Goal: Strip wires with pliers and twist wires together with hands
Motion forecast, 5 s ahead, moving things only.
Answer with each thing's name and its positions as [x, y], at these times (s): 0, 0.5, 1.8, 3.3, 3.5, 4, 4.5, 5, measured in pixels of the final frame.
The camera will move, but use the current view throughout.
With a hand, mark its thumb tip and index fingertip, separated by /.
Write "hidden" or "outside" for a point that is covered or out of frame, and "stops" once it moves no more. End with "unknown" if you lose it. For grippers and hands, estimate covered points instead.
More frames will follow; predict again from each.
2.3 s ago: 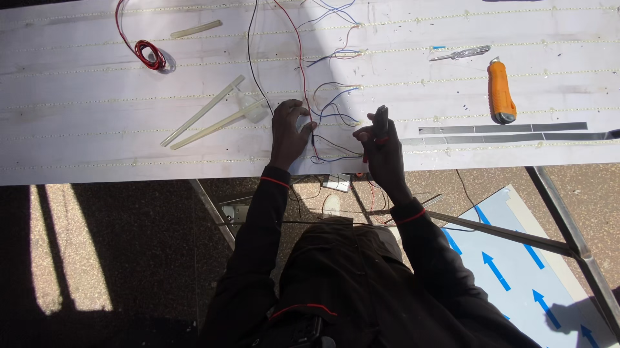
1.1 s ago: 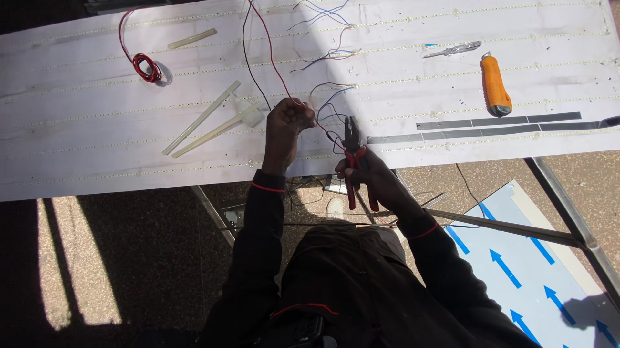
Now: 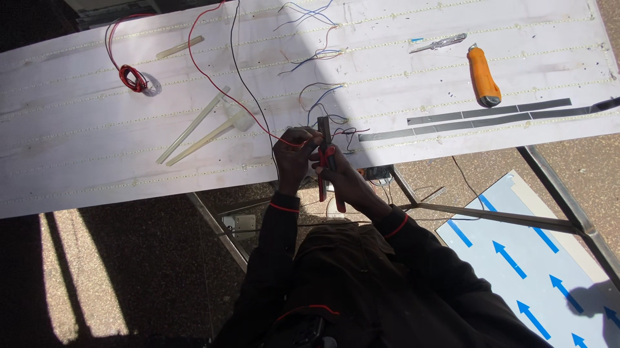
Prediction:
red-handled pliers: [327, 159] [331, 164] [331, 165] [424, 106] stops
long red wire: [229, 97] [266, 86] [291, 80] [303, 100] [308, 80] [294, 72] stops
short brown lead wire: [323, 120] [323, 120] [323, 120] [323, 120] [323, 120] [318, 126] [314, 129] [313, 130]
left hand: [322, 138]/[310, 139] [311, 141]/[319, 138] [315, 136]/[321, 122] [300, 135]/[305, 137] [303, 123]/[308, 121] [309, 122]/[311, 113] [303, 119]/[306, 115] [300, 120]/[306, 119]
right hand: [318, 166]/[319, 147] [315, 165]/[317, 156] [317, 171]/[319, 158] [329, 112]/[329, 97] [320, 108]/[314, 101] [312, 110]/[314, 115] [313, 114]/[315, 120] [310, 119]/[308, 119]

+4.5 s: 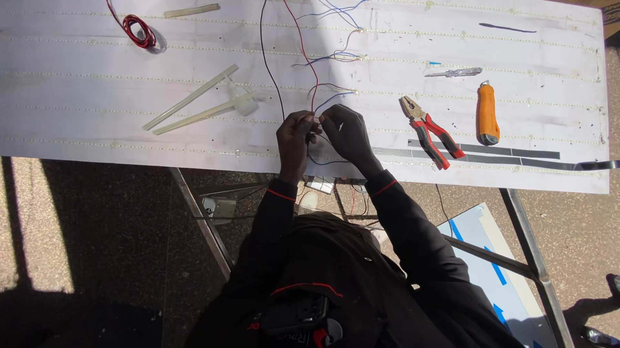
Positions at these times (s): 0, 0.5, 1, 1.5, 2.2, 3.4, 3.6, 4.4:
long red wire: [311, 66] [310, 70] [309, 73] [316, 72] [325, 69] [334, 60] [335, 59] [344, 44]
short brown lead wire: [319, 130] [318, 131] [318, 131] [322, 133] [327, 135] [336, 133] [338, 131] [334, 121]
left hand: [309, 117]/[313, 113] [305, 117]/[312, 117] [308, 122]/[312, 123] [317, 123]/[320, 121] [325, 130]/[320, 124] [331, 123]/[330, 119] [332, 123]/[334, 120] [323, 124]/[325, 118]
right hand: [321, 115]/[321, 121] [317, 119]/[315, 119] [315, 124]/[310, 114] [321, 128]/[315, 124] [322, 125]/[325, 124] [343, 123]/[339, 124] [346, 125]/[341, 126] [341, 103]/[337, 96]

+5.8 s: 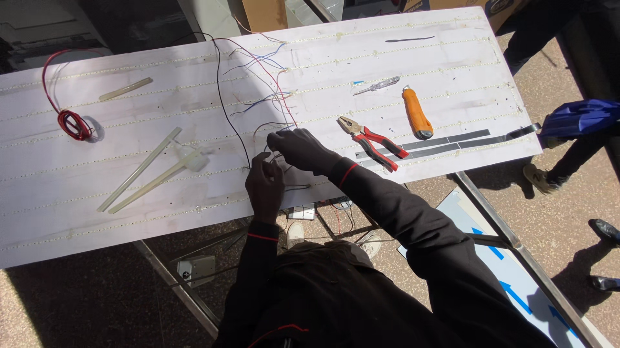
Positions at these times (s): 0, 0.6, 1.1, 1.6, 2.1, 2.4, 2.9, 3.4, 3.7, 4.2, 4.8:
long red wire: [280, 93] [282, 103] [283, 102] [288, 96] [285, 93] [292, 96] [283, 91] [287, 95] [284, 91] [284, 95] [279, 87]
short brown lead wire: [277, 158] [283, 170] [286, 169] [289, 169] [285, 171] [287, 170] [291, 168] stops
left hand: [274, 164]/[269, 155] [269, 160]/[275, 154] [276, 164]/[274, 153] [275, 162]/[282, 157] [278, 164]/[285, 159] [282, 163]/[284, 158] [286, 163]/[292, 160] [280, 160]/[287, 159] stops
right hand: [284, 150]/[269, 140] [282, 161]/[276, 156] [283, 150]/[282, 147] [294, 157]/[284, 154] [286, 157]/[282, 161] [290, 154]/[283, 145] [289, 160]/[276, 143] [288, 152]/[288, 145] [294, 152]/[285, 156] [297, 154]/[285, 155] [308, 152]/[288, 149]

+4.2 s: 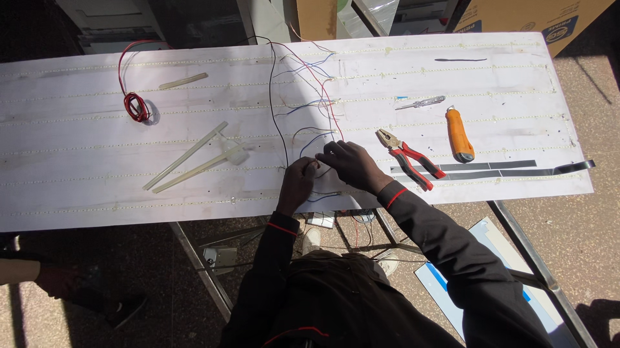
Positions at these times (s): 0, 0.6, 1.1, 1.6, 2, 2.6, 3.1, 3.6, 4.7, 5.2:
right hand: [332, 159]/[321, 158] [343, 159]/[325, 154] [336, 164]/[335, 163] [332, 160]/[332, 157] [331, 162]/[327, 161] [333, 163]/[327, 157] [337, 166]/[331, 162] [331, 162]/[331, 160] [334, 166]/[332, 162] [336, 168]/[335, 167]

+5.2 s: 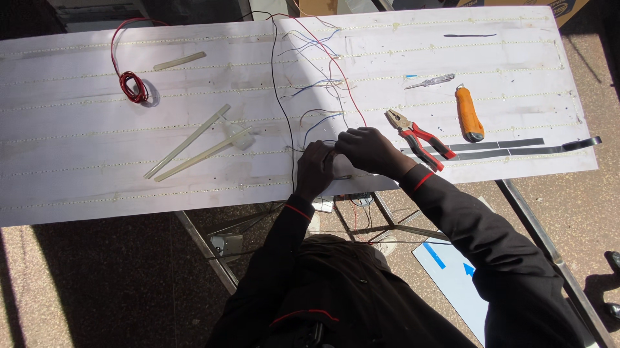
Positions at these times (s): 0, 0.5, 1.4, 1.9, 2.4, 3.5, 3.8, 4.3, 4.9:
red-handled pliers: [418, 136] [418, 136] [418, 136] [418, 136] [418, 136] [414, 133] [414, 132] [420, 135] [373, 121]
long red wire: [347, 85] [346, 86] [343, 77] [336, 70] [322, 75] [309, 83] [307, 82] [299, 80] [295, 81]
left hand: [334, 150]/[335, 153] [332, 151]/[334, 152] [330, 147]/[333, 149] [328, 145]/[330, 145] [318, 146]/[325, 145] [296, 120]/[299, 119] [312, 114]/[308, 114] [309, 112]/[306, 114] [304, 108]/[304, 111]
right hand: [345, 150]/[343, 149] [342, 141]/[339, 133] [339, 148]/[338, 141] [337, 130]/[336, 129] [327, 112]/[324, 107] [406, 153]/[411, 125] [408, 148]/[413, 121] [426, 131]/[412, 122] [366, 135]/[372, 109]

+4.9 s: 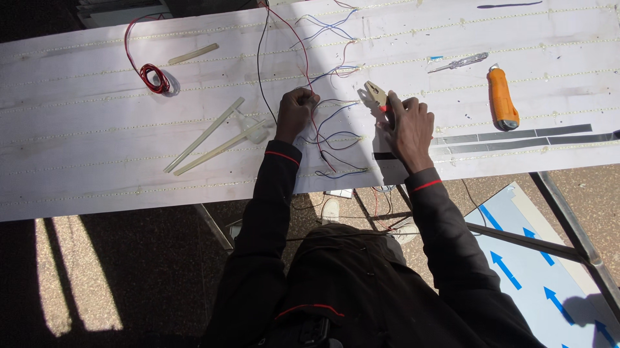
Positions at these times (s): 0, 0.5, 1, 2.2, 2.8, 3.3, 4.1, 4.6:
short blue lead wire: [339, 133] [331, 135] [328, 136] [328, 133] [340, 103] [340, 119] stops
right hand: [383, 125]/[390, 96] [340, 146]/[338, 144] [339, 135]/[337, 133] [335, 126]/[333, 124] [359, 112]/[352, 89] [372, 89]/[382, 69] [389, 112]/[394, 107] [378, 135]/[372, 109]

